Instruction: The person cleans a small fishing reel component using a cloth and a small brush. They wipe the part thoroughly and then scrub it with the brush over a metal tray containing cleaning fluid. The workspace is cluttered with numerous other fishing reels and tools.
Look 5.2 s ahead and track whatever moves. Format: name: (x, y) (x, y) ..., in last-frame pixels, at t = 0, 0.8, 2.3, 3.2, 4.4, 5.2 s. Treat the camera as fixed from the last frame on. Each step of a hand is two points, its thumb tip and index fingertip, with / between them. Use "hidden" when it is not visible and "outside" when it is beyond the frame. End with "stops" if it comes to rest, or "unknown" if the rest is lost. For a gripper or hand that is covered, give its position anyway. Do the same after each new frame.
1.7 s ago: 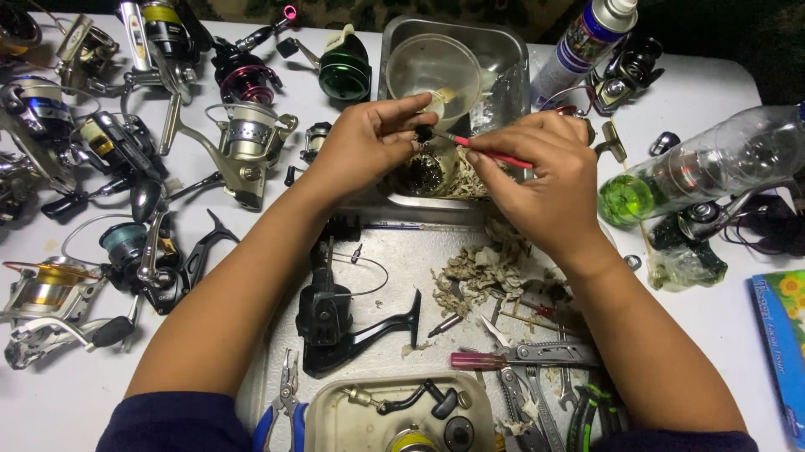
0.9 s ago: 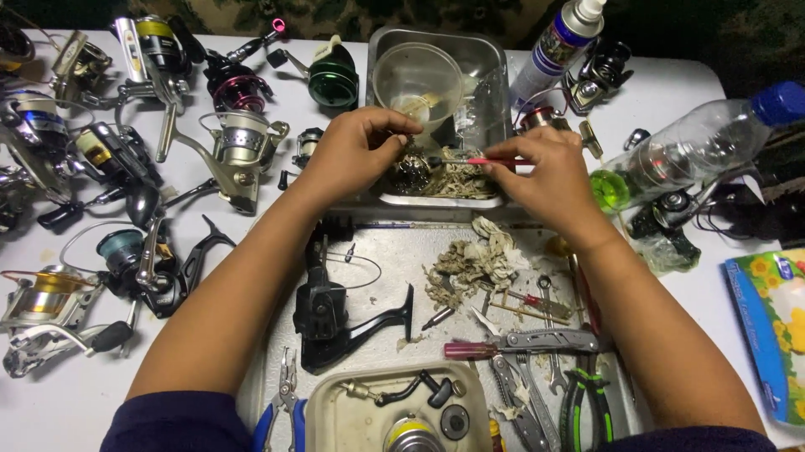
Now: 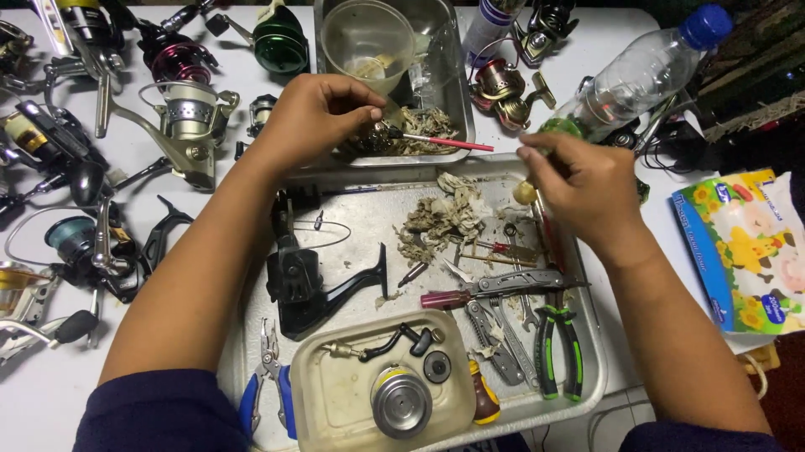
small dark piece of abrasive cloth: hidden hidden hidden hidden (467, 164) (384, 82)
clump of dirty tissue scraps: (444, 218) (428, 229) (418, 217) (450, 207) (442, 199) (442, 199)
left hand: (381, 114)/(386, 107) (378, 115)/(382, 101) (373, 110)/(376, 93) (375, 109)/(378, 91) (373, 108)/(382, 86) (369, 99)/(376, 82)
right hand: (525, 153)/(522, 143) (433, 231)/(425, 204) (431, 218)/(425, 212) (472, 209)/(460, 203) (477, 164)/(463, 158) (399, 101)/(387, 72)

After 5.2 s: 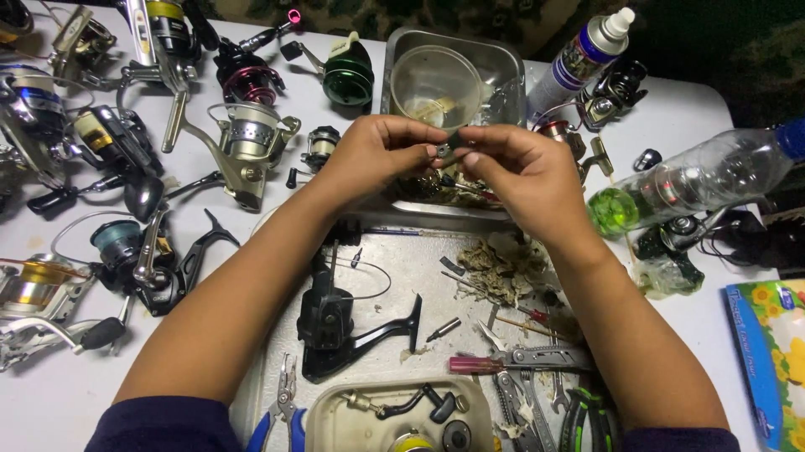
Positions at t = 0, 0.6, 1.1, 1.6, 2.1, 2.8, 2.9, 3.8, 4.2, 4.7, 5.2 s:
small metal pinion gear: (444, 149) (450, 155) (454, 157) (452, 157) (450, 158) (448, 162) (450, 163) (457, 154) (460, 156) (454, 161) (451, 162)
small dark piece of abrasive cloth: (455, 139) (454, 148) (455, 149) (455, 148) (449, 150) (449, 153) (448, 155) (444, 141) (451, 149) (450, 156) (448, 158)
left hand: (434, 151)/(443, 134) (447, 162)/(451, 139) (448, 157)/(455, 148) (446, 157)/(453, 147) (448, 152)/(448, 151) (449, 155)/(449, 159) (449, 160)/(450, 152) (440, 141)/(451, 142) (451, 152)/(453, 148) (453, 161)/(455, 151) (450, 170)/(452, 157)
right hand: (467, 160)/(460, 131) (466, 159)/(461, 142) (460, 158)/(453, 157) (460, 153)/(455, 152) (452, 167)/(445, 162) (449, 170)/(444, 165) (453, 166)/(447, 164) (466, 157)/(459, 161) (467, 158)/(460, 162) (458, 163)/(453, 162) (459, 166)/(453, 165)

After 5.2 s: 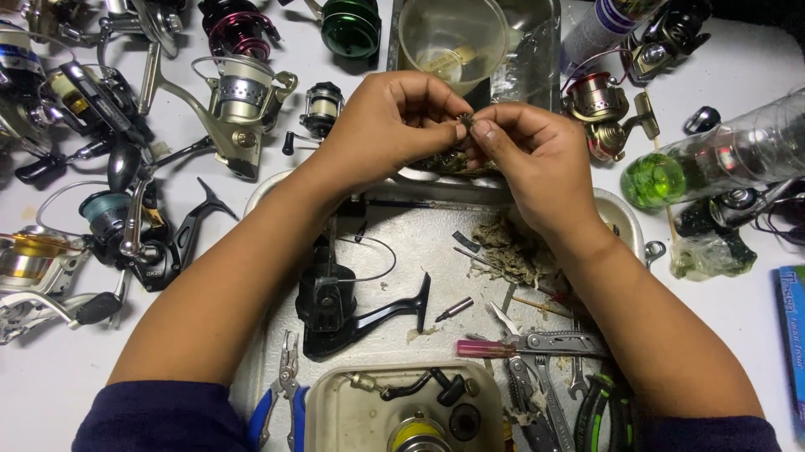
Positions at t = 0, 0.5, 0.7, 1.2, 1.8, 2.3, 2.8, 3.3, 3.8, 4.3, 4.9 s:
left hand: (465, 132)/(468, 117) (473, 124)/(475, 116) (468, 122)/(469, 116) (463, 121)/(468, 115) (467, 128)/(471, 120) (466, 122)/(470, 121) (464, 126)/(470, 114) (466, 117)/(469, 102) (460, 123)/(474, 85) (465, 114)/(468, 94) (461, 115)/(470, 108)

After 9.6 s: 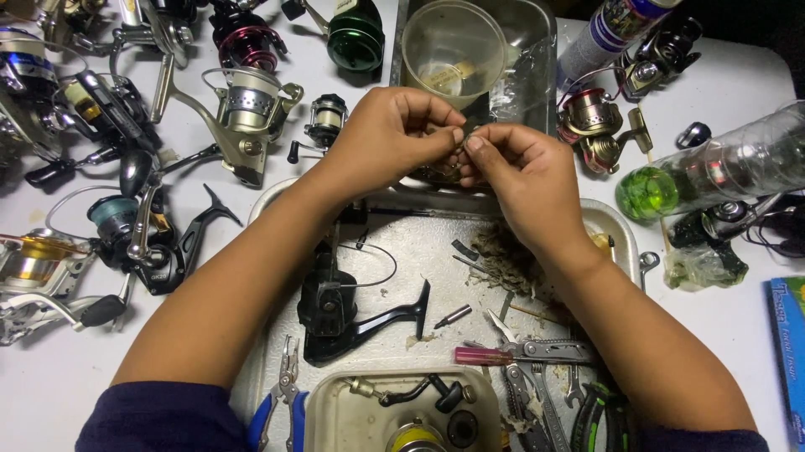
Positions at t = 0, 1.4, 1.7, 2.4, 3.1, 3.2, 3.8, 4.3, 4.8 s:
small metal pinion gear: (465, 141) (466, 138) (466, 139) (480, 122) (480, 128) (475, 130) (469, 138) (472, 133) (488, 123)
small dark piece of abrasive cloth: (465, 129) (468, 123) (469, 126) (456, 97) (466, 110) (465, 115) (467, 125) (466, 122) (467, 112)
left hand: (460, 139)/(465, 129) (460, 131)/(465, 130) (464, 134)/(466, 133) (447, 108)/(455, 101) (458, 118)/(465, 114) (461, 121)/(465, 117) (464, 130)/(464, 119) (460, 128)/(468, 124) (455, 119)/(464, 105)
right hand: (467, 145)/(463, 144) (468, 136)/(465, 135) (470, 138)/(466, 140) (491, 126)/(487, 126) (486, 138)/(483, 135) (479, 140)/(477, 137) (474, 137)/(469, 133) (475, 136)/(469, 141) (494, 123)/(486, 130)

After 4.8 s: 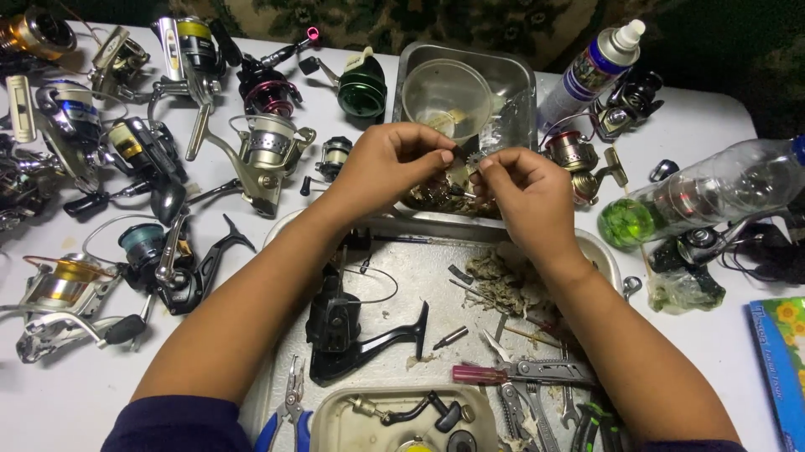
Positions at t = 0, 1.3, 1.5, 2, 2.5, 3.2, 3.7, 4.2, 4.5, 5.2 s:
small metal pinion gear: (477, 161) (465, 172) (466, 170) (464, 172) (462, 175) (460, 176) (461, 176) (463, 173) (460, 178) (458, 179)
small dark piece of abrasive cloth: (458, 152) (470, 161) (468, 161) (465, 163) (462, 167) (461, 165) (461, 162) (460, 163) stops
left hand: (448, 157)/(455, 146) (459, 165)/(467, 156) (459, 166)/(467, 153) (455, 166)/(459, 159) (455, 172)/(461, 170) (452, 165)/(459, 170) (454, 167)/(461, 168) (452, 163)/(461, 164) (453, 171)/(461, 169) (450, 175)/(461, 171)
right hand: (481, 161)/(475, 167) (474, 170)/(467, 178) (474, 167)/(467, 173) (471, 172)/(464, 176) (468, 173)/(460, 179) (461, 179)/(453, 184) (462, 178)/(451, 184) (466, 171)/(459, 176) (464, 179)/(457, 183) (466, 179)/(457, 187)

